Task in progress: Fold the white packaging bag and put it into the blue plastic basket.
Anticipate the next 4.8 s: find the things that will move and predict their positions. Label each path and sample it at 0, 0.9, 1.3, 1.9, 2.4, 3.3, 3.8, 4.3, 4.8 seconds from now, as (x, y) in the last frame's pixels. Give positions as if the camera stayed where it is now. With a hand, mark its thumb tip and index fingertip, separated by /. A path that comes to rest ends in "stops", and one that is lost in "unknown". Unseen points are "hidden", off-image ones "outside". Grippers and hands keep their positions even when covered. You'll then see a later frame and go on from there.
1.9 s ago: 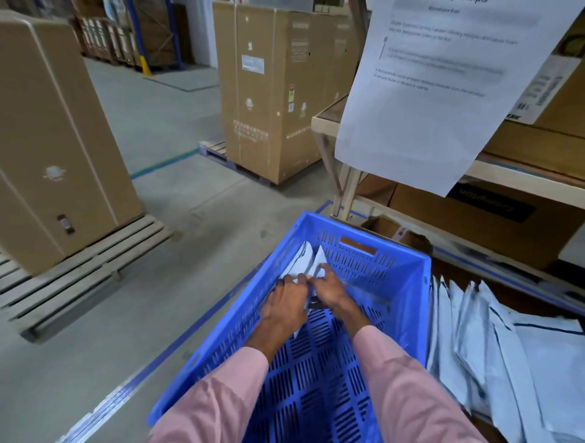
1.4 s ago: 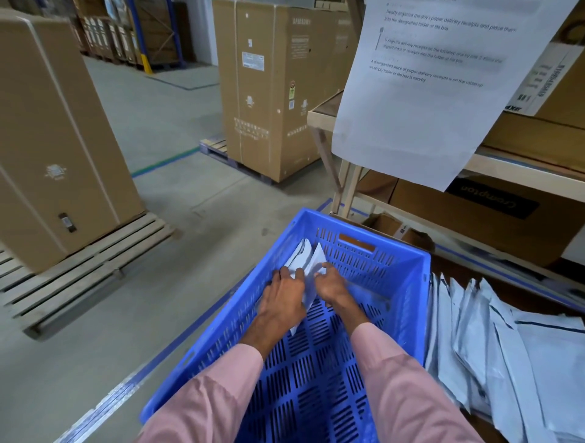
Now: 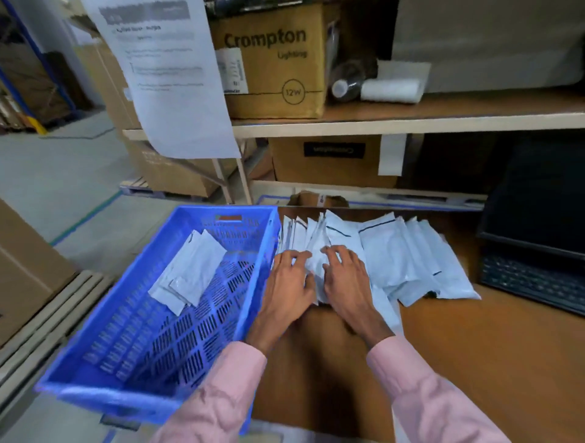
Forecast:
white packaging bag: (317, 263) (342, 279) (348, 275) (415, 355) (427, 379) (426, 380) (425, 380) (429, 381) (430, 379)
left hand: (308, 276)/(307, 255) (343, 293)/(341, 285) (332, 271)/(342, 264) (404, 364)/(403, 343) (416, 383)/(420, 356) (434, 378)/(425, 348) (424, 371)/(417, 347) (407, 371)/(400, 342) (407, 369)/(401, 339)
right hand: (328, 271)/(325, 253) (360, 323)/(358, 291) (367, 288)/(374, 273) (456, 368)/(456, 363) (462, 384)/(462, 361) (455, 383)/(453, 354) (455, 380)/(452, 354) (423, 376)/(422, 348) (424, 376)/(423, 346)

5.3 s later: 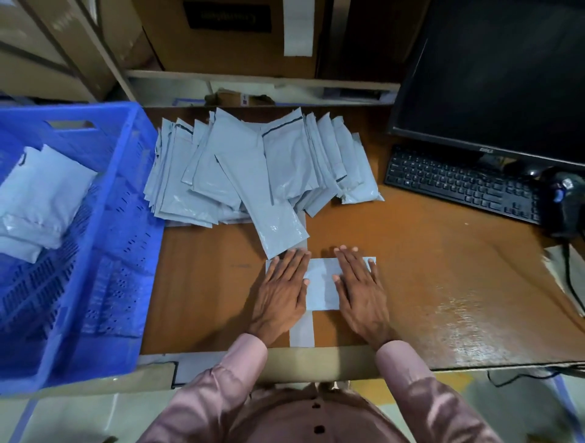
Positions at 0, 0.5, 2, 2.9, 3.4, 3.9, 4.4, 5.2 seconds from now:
left hand: (305, 278)/(305, 253) (310, 278)/(310, 251) (298, 313)/(305, 295) (313, 279)/(311, 251) (313, 278)/(311, 251) (326, 284)/(325, 256) (325, 282)/(325, 253) (304, 287)/(299, 258)
right hand: (339, 275)/(340, 250) (345, 277)/(347, 252) (352, 313)/(346, 284) (337, 279)/(341, 254) (336, 279)/(339, 253) (350, 281)/(352, 257) (349, 280)/(352, 255) (323, 285)/(325, 259)

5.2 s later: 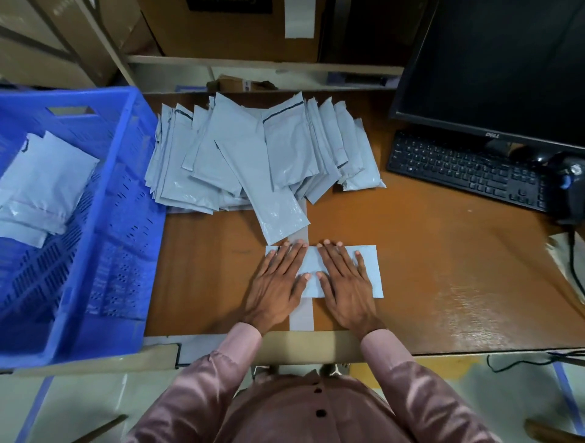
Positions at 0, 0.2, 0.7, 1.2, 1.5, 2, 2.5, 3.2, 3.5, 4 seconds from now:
white packaging bag: (324, 271) (322, 270) (322, 269) (322, 273) (322, 272) (334, 273) (318, 284) (318, 283) (320, 285) (297, 268)
left hand: (304, 273)/(300, 244) (304, 272)/(300, 243) (306, 271)/(301, 242) (304, 275)/(306, 254) (313, 296)/(310, 263) (301, 253)/(303, 240) (312, 281)/(309, 255) (312, 282)/(307, 253) (315, 282)/(311, 252) (289, 260)/(286, 244)
right hand: (323, 272)/(325, 246) (323, 270)/(325, 244) (322, 270)/(324, 243) (337, 294)/(337, 255) (351, 289)/(342, 259) (368, 253)/(367, 237) (335, 277)/(334, 254) (333, 278)/(334, 252) (330, 278)/(339, 253) (314, 256)/(308, 234)

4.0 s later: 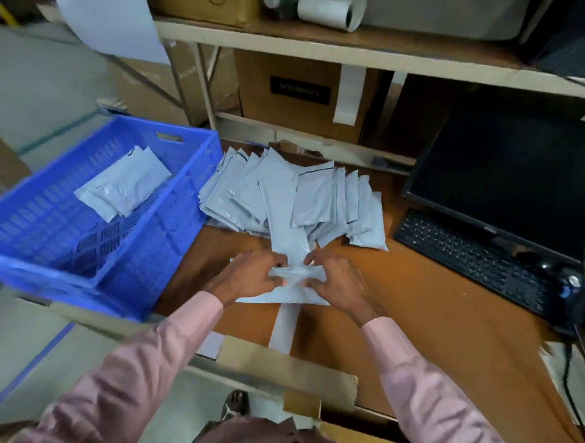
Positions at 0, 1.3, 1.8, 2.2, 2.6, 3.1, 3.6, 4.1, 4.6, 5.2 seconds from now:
white packaging bag: (288, 285) (134, 183) (138, 184) (137, 185) (134, 187) (137, 186) (140, 181) stops
white packaging bag: (286, 217) (286, 217) (286, 217) (286, 217) (286, 217) (286, 217) (286, 217) (286, 217) (288, 232) (301, 274)
left hand: (284, 279)/(286, 267) (117, 181)/(115, 181) (114, 182)/(121, 180) (117, 178)/(117, 174) (113, 168)/(111, 140) (117, 180)/(122, 168) (130, 160)/(133, 144) (260, 251)/(258, 240) (284, 264)/(285, 258) (274, 274)/(277, 259)
right hand: (305, 281)/(305, 262) (150, 176)/(154, 168) (147, 171)/(152, 164) (148, 172)/(155, 163) (148, 176)/(154, 163) (147, 174)/(153, 162) (155, 158)/(158, 148) (279, 246)/(281, 236) (294, 287)/(296, 262) (321, 290)/(325, 280)

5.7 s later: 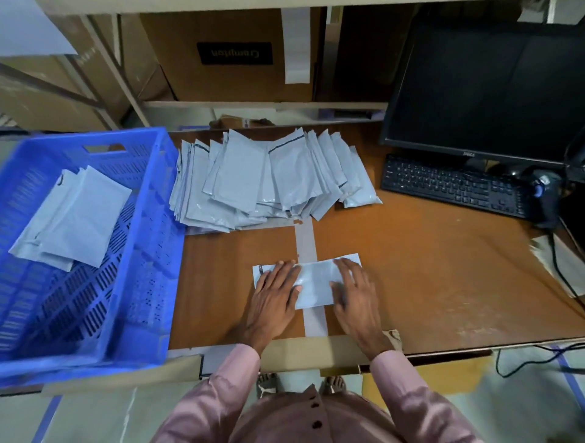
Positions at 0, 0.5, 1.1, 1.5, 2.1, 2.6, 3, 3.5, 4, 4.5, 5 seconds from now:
white packaging bag: (308, 283) (311, 285) (310, 285) (311, 284) (310, 286) (310, 285) (310, 285) (310, 286) (309, 284) (306, 288) (311, 256)
left hand: (297, 285)/(298, 265) (294, 282)/(289, 259) (296, 282)/(291, 257) (295, 281)/(291, 258) (315, 284)/(308, 258) (315, 284)/(309, 257) (290, 287)/(286, 264) (290, 288)/(285, 264) (291, 287)/(286, 262) (288, 291)/(298, 262) (278, 270)/(293, 254)
right hand: (337, 282)/(340, 262) (312, 285)/(316, 260) (312, 284)/(315, 257) (319, 279)/(322, 256) (329, 283)/(334, 258) (329, 283)/(332, 258) (310, 288)/(311, 263) (308, 288)/(309, 262) (319, 284)/(319, 261) (315, 290)/(318, 256) (344, 269)/(334, 259)

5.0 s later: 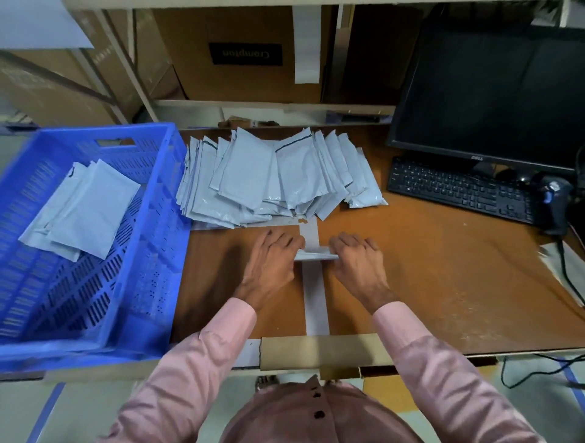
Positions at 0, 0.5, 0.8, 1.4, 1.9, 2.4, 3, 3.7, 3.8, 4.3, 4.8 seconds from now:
white packaging bag: (314, 255) (313, 268) (313, 267) (313, 266) (296, 288) (281, 277) (146, 195) (81, 214) (91, 217) stops
left hand: (282, 267)/(297, 251) (299, 267)/(297, 247) (301, 270)/(296, 244) (302, 268)/(296, 245) (284, 280)/(271, 274) (276, 262)/(267, 260) (140, 166)/(140, 164) (84, 193)/(76, 196) (91, 195)/(88, 196) (81, 203)/(78, 199) (68, 201)/(70, 196)
right hand: (348, 269)/(338, 258) (325, 268)/(326, 249) (323, 269)/(326, 246) (322, 268)/(322, 245) (306, 280)/(316, 267) (290, 274)/(296, 256) (166, 179)/(162, 160) (101, 181)/(75, 154) (108, 182)/(95, 173) (108, 174)/(101, 165) (97, 189)/(114, 184)

